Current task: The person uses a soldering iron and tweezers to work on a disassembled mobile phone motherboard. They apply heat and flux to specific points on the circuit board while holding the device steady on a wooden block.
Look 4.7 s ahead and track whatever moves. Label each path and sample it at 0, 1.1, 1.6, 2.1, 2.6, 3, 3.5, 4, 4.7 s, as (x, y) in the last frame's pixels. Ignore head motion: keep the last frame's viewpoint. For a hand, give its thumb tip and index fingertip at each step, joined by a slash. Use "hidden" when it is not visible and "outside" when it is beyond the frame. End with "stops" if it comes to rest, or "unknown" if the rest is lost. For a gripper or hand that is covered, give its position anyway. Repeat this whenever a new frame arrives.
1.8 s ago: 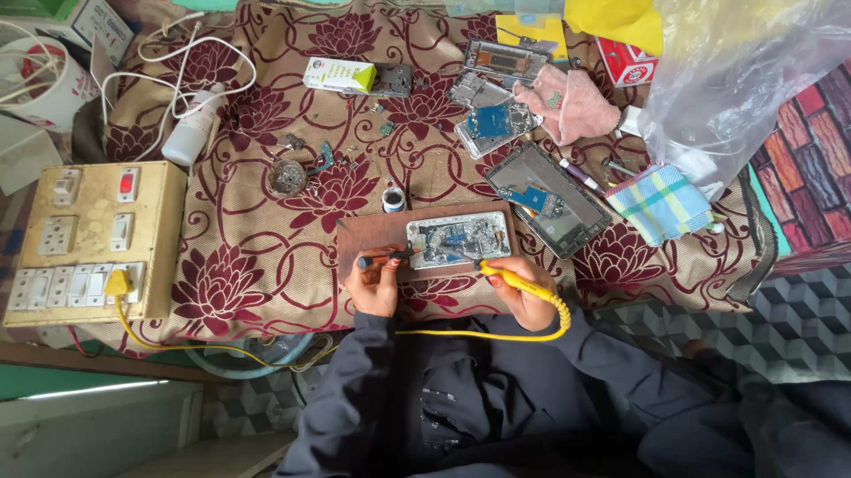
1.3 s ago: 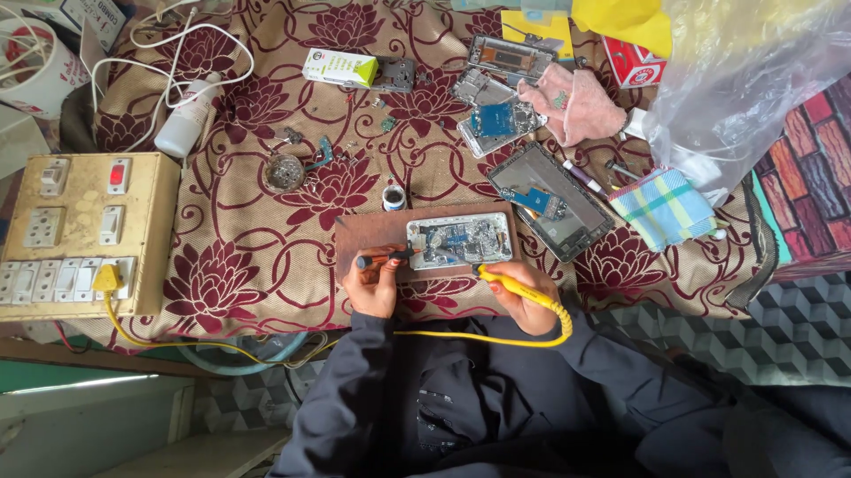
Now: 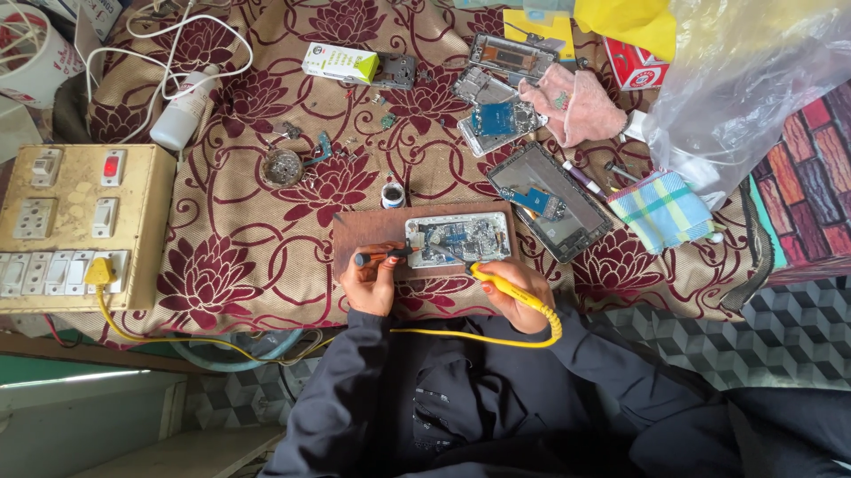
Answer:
yellow soldering iron: (503, 284) (502, 279) (504, 276) (500, 280) (501, 276) (502, 279) (499, 279) (521, 284) (513, 290)
right hand: (483, 283)/(486, 264) (484, 278)/(486, 260) (486, 274)/(488, 256) (480, 278)/(484, 261) (484, 274)/(485, 257) (484, 276)/(485, 259) (479, 277)/(481, 259) (503, 278)/(508, 267) (497, 288)/(502, 271)

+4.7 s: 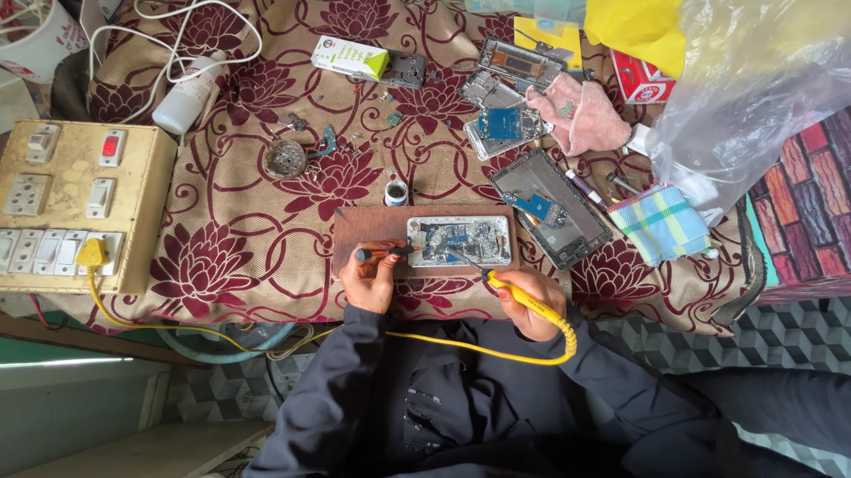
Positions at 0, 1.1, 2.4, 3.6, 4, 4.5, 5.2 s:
yellow soldering iron: (515, 292) (517, 291) (533, 239) (530, 252) (535, 249) (517, 275) (516, 273)
right hand: (498, 289)/(504, 273) (501, 286)/(506, 272) (548, 226)/(533, 236) (531, 246)/(527, 238) (529, 256)/(529, 240) (510, 279)/(512, 264) (506, 278)/(512, 261)

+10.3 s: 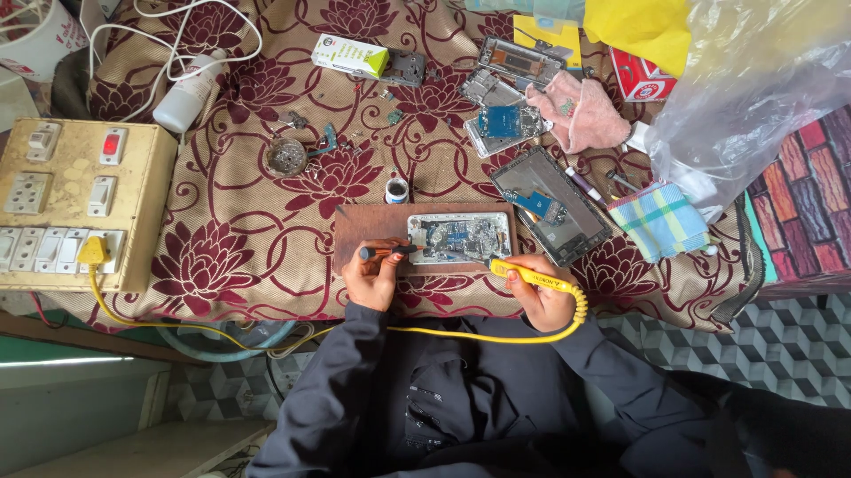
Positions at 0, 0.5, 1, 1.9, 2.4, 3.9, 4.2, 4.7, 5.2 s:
right hand: (511, 271)/(511, 260) (515, 269)/(514, 258) (503, 276)/(502, 263) stops

